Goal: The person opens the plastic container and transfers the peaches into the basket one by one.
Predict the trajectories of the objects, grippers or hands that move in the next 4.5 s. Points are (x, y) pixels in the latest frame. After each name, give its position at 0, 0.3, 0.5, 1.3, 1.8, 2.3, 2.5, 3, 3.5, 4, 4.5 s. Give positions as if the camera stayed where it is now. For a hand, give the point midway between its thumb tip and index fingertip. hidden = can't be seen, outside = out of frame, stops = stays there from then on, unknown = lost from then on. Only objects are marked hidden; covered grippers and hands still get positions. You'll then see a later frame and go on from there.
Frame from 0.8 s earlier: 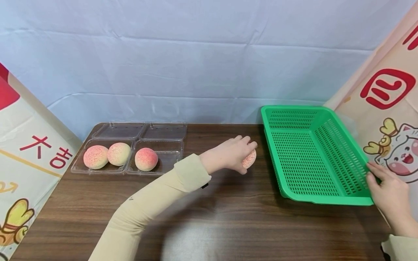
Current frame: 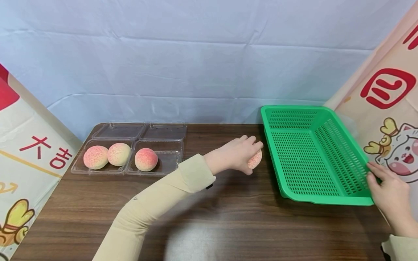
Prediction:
pink and yellow peach: (252, 157) (255, 158) (256, 158) (262, 159) (267, 159) (272, 159) (274, 159) (280, 160) (286, 160) (290, 161) (297, 162)
left hand: (261, 159) (264, 159) (265, 160) (272, 160) (276, 160) (281, 160) (283, 160) (289, 161) (294, 161) (299, 161) (305, 163)

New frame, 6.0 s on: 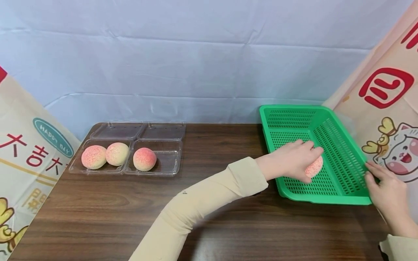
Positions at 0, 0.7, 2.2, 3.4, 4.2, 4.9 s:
pink and yellow peach: (312, 165) (308, 169) (316, 182) (305, 174) (306, 179) (304, 175)
left hand: (321, 169) (317, 171) (306, 182) (307, 175) (301, 174) (299, 173)

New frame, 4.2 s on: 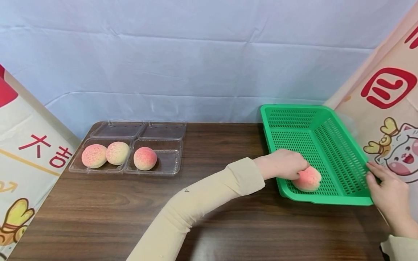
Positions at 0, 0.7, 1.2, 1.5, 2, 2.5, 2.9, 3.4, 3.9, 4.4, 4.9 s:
left hand: (303, 175) (300, 173) (296, 173) (296, 172) (294, 172) (290, 171) (284, 170) (280, 169) (274, 169) (267, 167) (257, 166)

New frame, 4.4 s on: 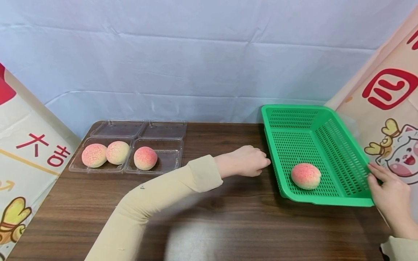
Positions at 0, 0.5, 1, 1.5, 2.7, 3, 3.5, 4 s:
left hand: (267, 167) (258, 167) (251, 164) (245, 163) (231, 162) (228, 162) (226, 161) (222, 160)

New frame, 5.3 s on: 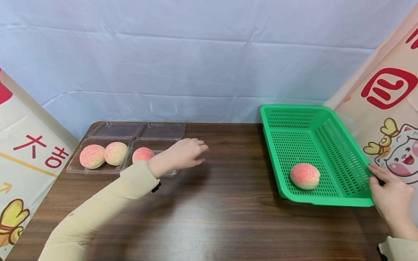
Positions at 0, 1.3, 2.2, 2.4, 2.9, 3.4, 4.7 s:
left hand: (210, 156) (195, 153) (187, 154) (186, 154) (181, 155) (178, 156) (167, 158)

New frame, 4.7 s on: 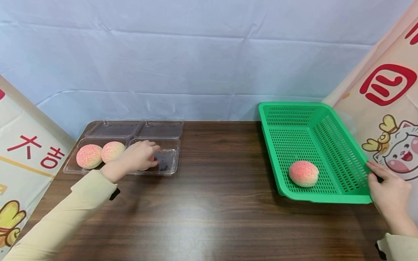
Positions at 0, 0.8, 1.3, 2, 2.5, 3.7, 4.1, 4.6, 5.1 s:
pink and yellow peach: (140, 155) (140, 155) (144, 159) (145, 159) (149, 159) (152, 158) (151, 156) stops
left hand: (165, 157) (157, 156) (153, 157) (154, 158) (159, 156) (159, 156) (159, 154) stops

